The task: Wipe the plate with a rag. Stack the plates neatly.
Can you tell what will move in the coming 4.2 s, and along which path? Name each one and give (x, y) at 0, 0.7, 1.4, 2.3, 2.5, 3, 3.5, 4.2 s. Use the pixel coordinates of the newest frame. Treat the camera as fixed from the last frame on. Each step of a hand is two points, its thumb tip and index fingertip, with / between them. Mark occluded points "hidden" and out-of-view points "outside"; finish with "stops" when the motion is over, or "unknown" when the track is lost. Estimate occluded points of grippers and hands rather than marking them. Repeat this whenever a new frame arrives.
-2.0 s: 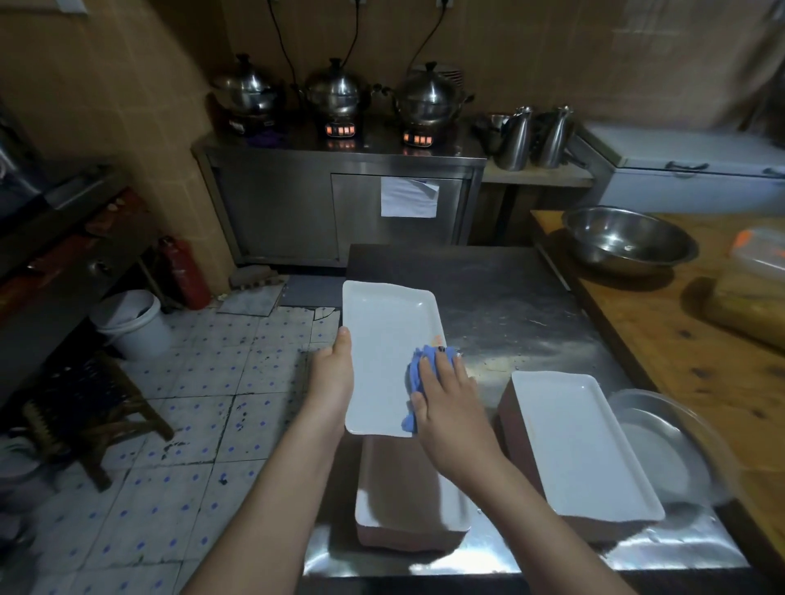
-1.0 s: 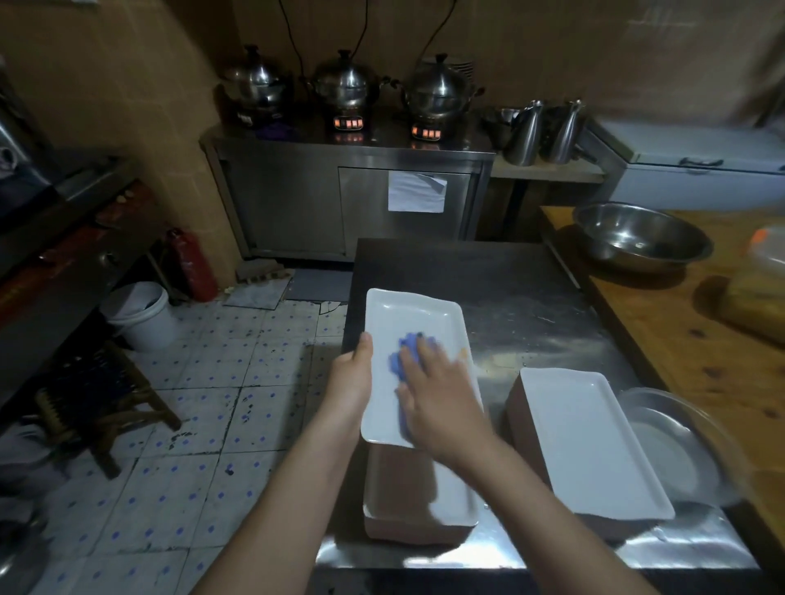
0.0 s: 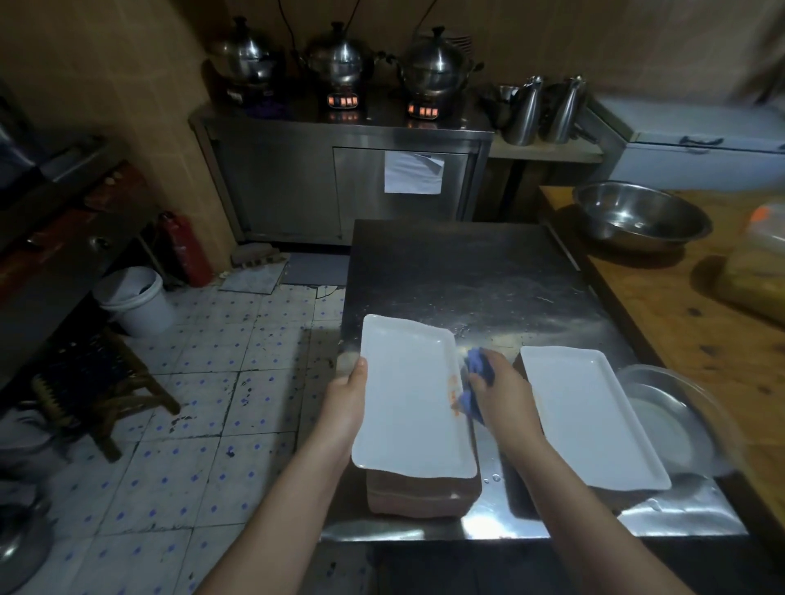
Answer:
blue rag: (476, 383) (481, 406) (493, 382) (642, 316) (621, 333) (611, 343) stops
white rectangular plate: (412, 394) (422, 418) (411, 392) stops
left hand: (364, 356)/(387, 378) (381, 397)/(377, 417) (426, 359)/(418, 351) (620, 309)/(623, 306) (599, 327)/(607, 322) (587, 337)/(593, 330) (578, 297)/(573, 292) (411, 357)/(410, 349)
right hand: (471, 370)/(466, 363) (492, 380)/(482, 376) (489, 379)/(500, 361) (624, 309)/(630, 299) (606, 326)/(607, 319) (601, 337)/(605, 320) (611, 327)/(608, 313) (474, 405)/(485, 374)

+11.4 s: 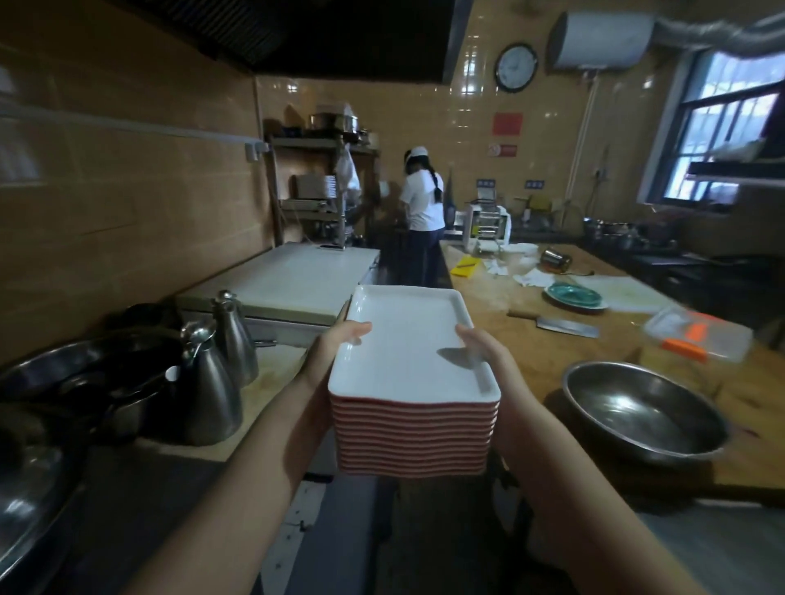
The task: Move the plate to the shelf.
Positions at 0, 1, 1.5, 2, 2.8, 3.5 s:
white rectangular plate: (411, 342) (430, 250) (410, 224) (416, 217) (417, 201) (419, 199)
stack of red-and-white rectangular plates: (412, 389) (429, 270) (409, 238) (415, 228) (417, 210) (418, 207)
right hand: (451, 331)/(439, 336) (448, 243)/(444, 248) (423, 219)/(420, 223) (428, 215)/(425, 214) (425, 199)/(421, 201) (425, 196)/(422, 198)

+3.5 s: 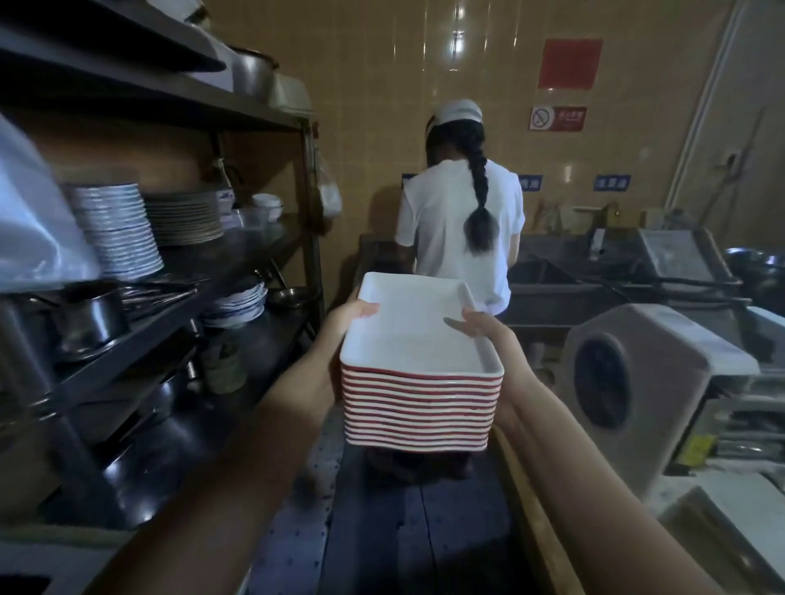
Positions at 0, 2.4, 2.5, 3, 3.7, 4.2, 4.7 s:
white rectangular plate: (420, 321) (196, 223) (190, 224) (187, 222) (183, 220) (177, 224) (157, 223)
stack of red-and-white rectangular plates: (420, 369) (212, 236) (206, 237) (203, 233) (199, 229) (192, 236) (173, 235)
left hand: (379, 312)/(389, 302) (188, 219)/(178, 225) (181, 220)/(168, 224) unknown

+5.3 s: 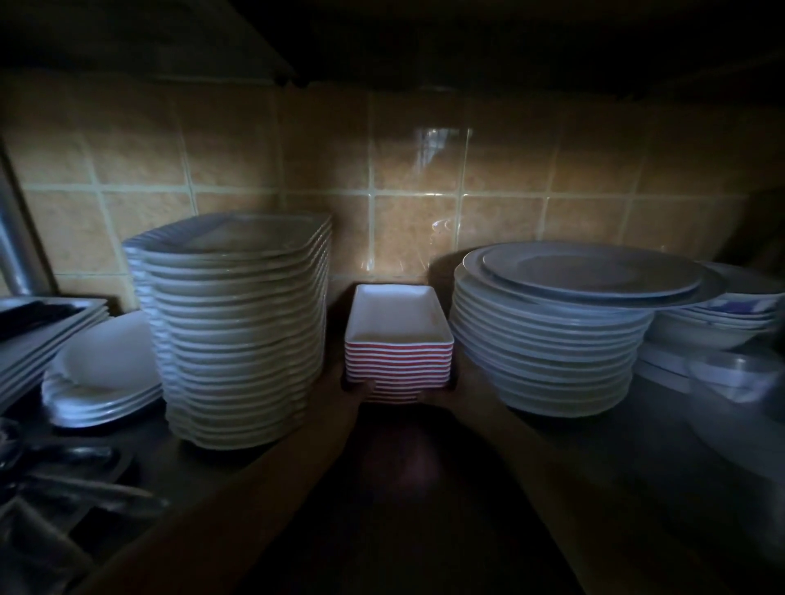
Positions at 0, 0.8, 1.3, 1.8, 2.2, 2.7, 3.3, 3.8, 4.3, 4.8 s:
right hand: (415, 398)/(436, 339) (418, 380)/(435, 335) unknown

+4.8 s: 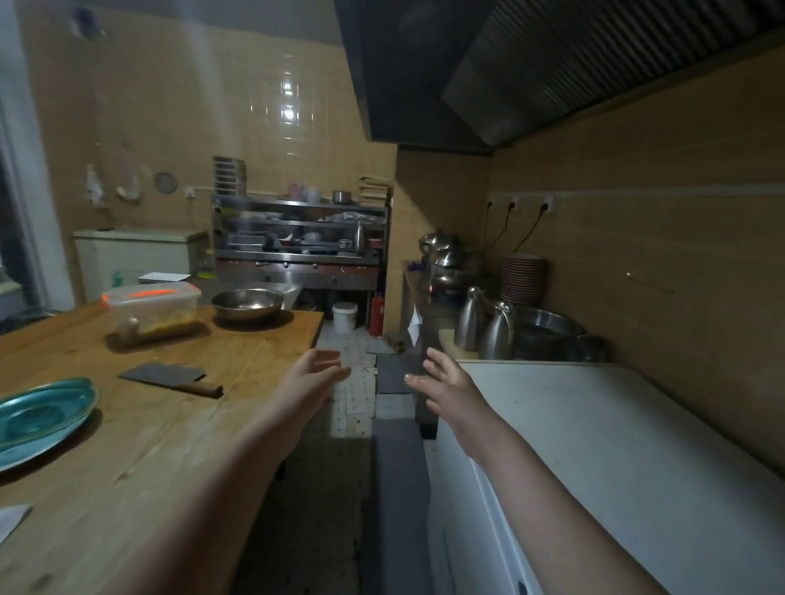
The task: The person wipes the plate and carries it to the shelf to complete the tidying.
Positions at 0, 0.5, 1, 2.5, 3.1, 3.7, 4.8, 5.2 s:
left hand: (350, 366)/(345, 350) (346, 300)/(341, 294) (361, 272)/(357, 268) (359, 243)/(358, 241) (350, 233)/(348, 231) (330, 225)/(329, 224) (274, 216)/(271, 215) (239, 216)/(237, 214)
right hand: (402, 373)/(423, 344) (388, 309)/(404, 300) (387, 281)/(396, 275) (370, 251)/(377, 247) (362, 236)/(366, 235) (339, 229)/(341, 228) (274, 218)/(270, 216) (239, 219)/(232, 217)

